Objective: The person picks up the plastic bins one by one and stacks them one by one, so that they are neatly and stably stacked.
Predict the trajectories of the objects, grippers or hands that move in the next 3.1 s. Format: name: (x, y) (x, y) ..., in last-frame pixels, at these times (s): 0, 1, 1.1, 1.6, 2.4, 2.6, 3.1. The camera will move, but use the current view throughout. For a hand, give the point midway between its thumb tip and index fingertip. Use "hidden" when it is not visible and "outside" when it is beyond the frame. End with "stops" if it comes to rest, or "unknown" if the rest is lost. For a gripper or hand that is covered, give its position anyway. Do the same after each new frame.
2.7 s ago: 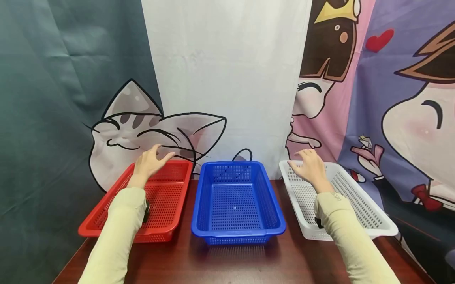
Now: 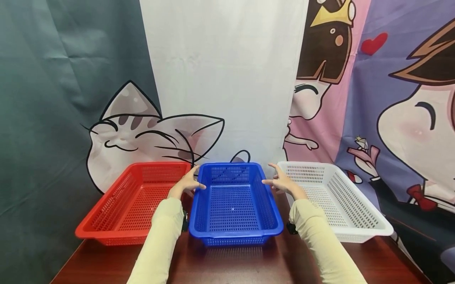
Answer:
blue plastic basket: (234, 204) (233, 204) (232, 204) (232, 204) (229, 191) (222, 185) (203, 167)
left hand: (200, 178) (200, 183) (200, 183) (199, 183) (194, 170) (189, 162) (167, 143)
right hand: (266, 173) (261, 189) (261, 188) (261, 189) (259, 172) (255, 166) (238, 149)

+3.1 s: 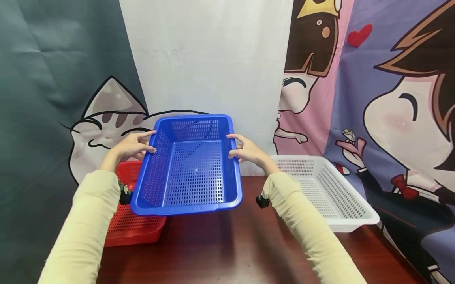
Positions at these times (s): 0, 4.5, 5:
blue plastic basket: (191, 165) (138, 202) (136, 202)
right hand: (227, 145) (170, 185) (176, 174)

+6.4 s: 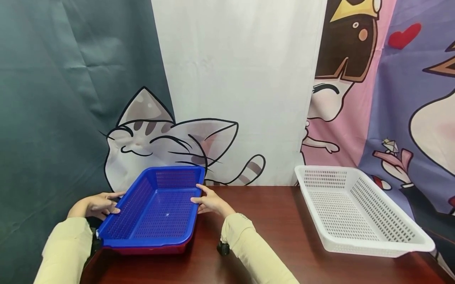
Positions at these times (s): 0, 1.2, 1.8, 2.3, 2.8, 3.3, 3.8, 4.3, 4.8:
blue plastic basket: (161, 208) (173, 191) (186, 187) (197, 186) (206, 191) (219, 196) (233, 199) (235, 202) (238, 205)
red plastic basket: (149, 250) (162, 242) hidden hidden hidden (216, 258) (234, 258) (237, 258) (242, 260)
left hand: (117, 204) (131, 184) (146, 178) (155, 176) (165, 180) (179, 185) (194, 190) (197, 192) (200, 195)
right hand: (193, 193) (205, 179) (221, 173) (232, 172) (242, 176) (255, 179) (270, 181) (271, 185) (273, 189)

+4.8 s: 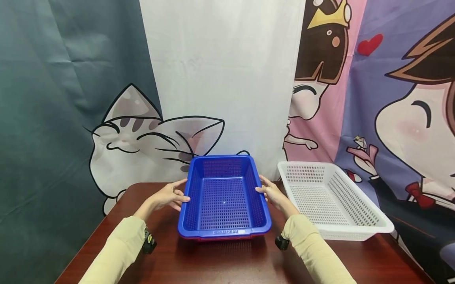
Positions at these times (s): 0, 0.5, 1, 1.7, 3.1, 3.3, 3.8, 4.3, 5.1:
red plastic basket: (225, 238) (225, 239) (225, 239) (215, 239) stops
left hand: (187, 190) (188, 193) (188, 190) (196, 166) (278, 151) (282, 154) (290, 158) (285, 158) (291, 171)
right hand: (257, 183) (257, 186) (256, 185) (264, 170) (325, 157) (333, 161) (350, 170) (360, 178) (361, 179)

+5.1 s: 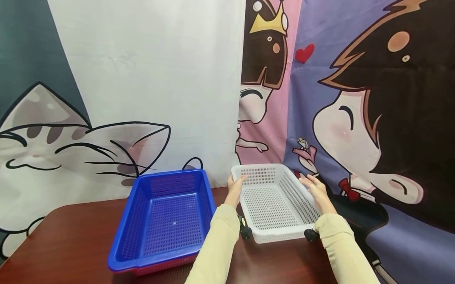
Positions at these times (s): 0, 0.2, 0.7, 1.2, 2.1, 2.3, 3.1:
white plastic basket: (275, 203) (275, 202) (277, 202) (276, 200) (268, 189) (267, 186) hidden
left hand: (242, 175) (242, 180) (238, 182) (239, 178) (229, 166) (227, 162) unknown
right hand: (305, 177) (306, 180) (307, 189) (309, 192) (303, 181) (301, 178) unknown

